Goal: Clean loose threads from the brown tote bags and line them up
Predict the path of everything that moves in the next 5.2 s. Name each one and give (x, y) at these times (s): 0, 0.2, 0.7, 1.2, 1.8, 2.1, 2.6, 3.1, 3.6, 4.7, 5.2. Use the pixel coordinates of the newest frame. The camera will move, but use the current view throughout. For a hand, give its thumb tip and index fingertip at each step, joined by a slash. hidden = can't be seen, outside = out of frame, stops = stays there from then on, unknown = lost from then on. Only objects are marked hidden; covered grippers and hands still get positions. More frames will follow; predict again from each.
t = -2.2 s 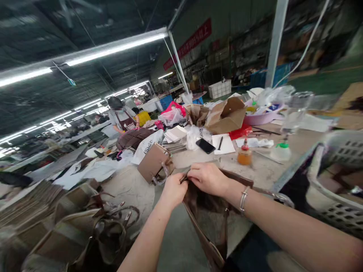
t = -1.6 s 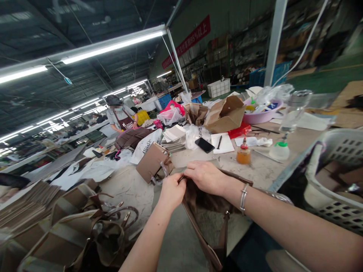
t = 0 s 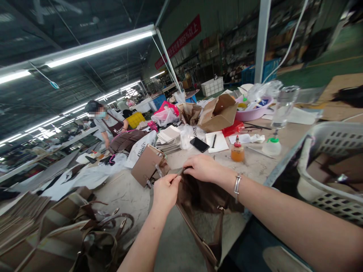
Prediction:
brown tote bag: (204, 208) (204, 208) (202, 208) (202, 206) (207, 218) (205, 216) (205, 212) (204, 212) (205, 213) (205, 211) (204, 209)
left hand: (179, 177)/(181, 177) (178, 177)/(180, 178) (180, 181)/(178, 177) (176, 183)/(178, 186) (178, 182)/(177, 187) (178, 183)/(178, 188) (179, 183)/(179, 188) (177, 179)/(181, 184) (177, 180)/(180, 184) (176, 179)/(179, 185) (177, 179)/(178, 187)
right hand: (186, 171)/(185, 171) (185, 170)/(185, 172) (185, 173)/(183, 173) (186, 172)/(183, 173) (185, 198)/(189, 194) (183, 188)/(184, 189) (185, 190)/(183, 193) (182, 192)/(180, 192) (186, 191)/(186, 185) (184, 186)/(181, 189) (184, 175)/(180, 165)

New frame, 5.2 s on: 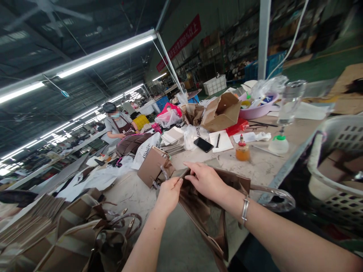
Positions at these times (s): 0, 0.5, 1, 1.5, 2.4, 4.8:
brown tote bag: (210, 209) (210, 206) (208, 207) (207, 208) (202, 207) (196, 264)
left hand: (182, 179)/(183, 187) (185, 188)/(187, 184) (181, 183)/(183, 188) (184, 186)/(185, 186) (183, 175)/(182, 181) unknown
right hand: (189, 176)/(185, 166) (187, 172)/(186, 174) (188, 174)/(186, 175) (187, 178)/(187, 174) (236, 192)/(217, 172) outside/(222, 227)

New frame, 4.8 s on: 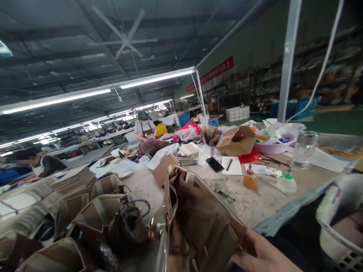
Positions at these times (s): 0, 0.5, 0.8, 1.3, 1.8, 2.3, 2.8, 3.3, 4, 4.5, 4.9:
brown tote bag: (199, 223) (193, 221) (206, 211) (207, 212) (198, 225) (202, 228) (203, 227) (201, 223) stops
right hand: (231, 249)/(218, 212) (227, 217)/(220, 202) (232, 232)/(229, 220) (236, 244)/(233, 229) (257, 244)/(243, 222) (193, 196)/(191, 191) (195, 196)/(196, 197) (192, 194)/(196, 193) (189, 191)/(193, 192) stops

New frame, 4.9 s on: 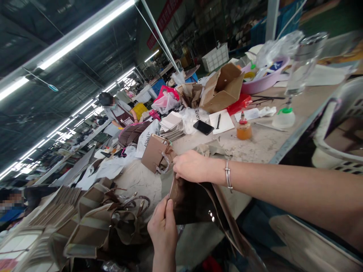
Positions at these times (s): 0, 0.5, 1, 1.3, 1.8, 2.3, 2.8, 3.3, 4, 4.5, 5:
brown tote bag: (201, 206) (201, 204) (200, 202) (199, 202) (198, 201) (198, 198) (199, 197) (198, 195) (199, 194) (202, 195) (210, 194)
left hand: (170, 203)/(169, 198) (176, 195)/(170, 185) (174, 179)/(174, 188) (175, 179)/(176, 186) (179, 177)/(180, 176) (175, 169)/(175, 176) (179, 169)/(178, 166) (177, 164)/(177, 171) (179, 160)/(178, 163) (178, 159)/(176, 165) (175, 173)/(172, 179)

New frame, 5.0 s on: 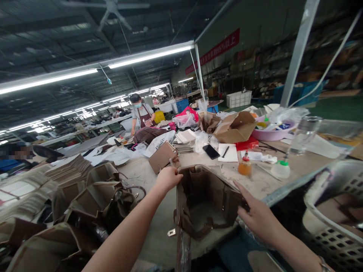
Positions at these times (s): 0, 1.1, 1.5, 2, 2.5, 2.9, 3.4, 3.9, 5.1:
brown tote bag: (204, 200) (198, 201) (197, 201) (199, 198) (189, 205) (187, 204) (188, 202) (189, 204) (189, 206)
grey-green cloth: (164, 227) (164, 227) (164, 227) (164, 227) (164, 227) (164, 227) (193, 168) (149, 173) (150, 175)
left hand: (182, 175)/(177, 180) (175, 177)/(172, 182) (173, 176)/(171, 182) (171, 176)/(171, 181) (166, 176)/(165, 182) (167, 176)/(165, 182) (168, 176)/(167, 182) stops
right hand: (242, 206)/(236, 181) (226, 195)/(227, 174) (225, 192)/(223, 175) (228, 193)/(225, 176) (252, 187)/(250, 184) (218, 176)/(215, 169) (206, 169)/(205, 171) (168, 172)/(167, 173) (170, 171)/(171, 173)

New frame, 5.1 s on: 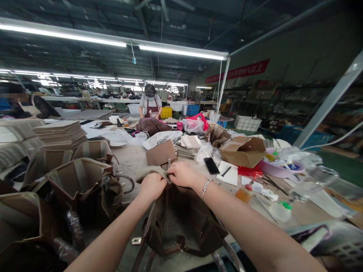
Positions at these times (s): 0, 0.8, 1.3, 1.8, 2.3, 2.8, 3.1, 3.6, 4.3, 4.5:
brown tote bag: (181, 221) (174, 220) (184, 226) (185, 221) (183, 219) (186, 219) stops
grey-green cloth: (152, 172) (203, 190) (215, 203) (220, 199) (217, 197) stops
left hand: (165, 178)/(165, 183) (174, 183)/(173, 170) (197, 205)/(198, 196) (195, 197)/(195, 192) (195, 193)/(192, 194) (195, 191)/(191, 193) (197, 188)/(193, 189) (198, 186)/(193, 186) stops
right hand: (172, 175)/(171, 177) (222, 187)/(223, 185) (234, 192)/(231, 194) (246, 186)/(238, 182) (228, 214)/(228, 192) (224, 220)/(218, 217) (226, 216)/(221, 218) (225, 216)/(221, 213) (216, 207)/(217, 218) (214, 207)/(217, 219)

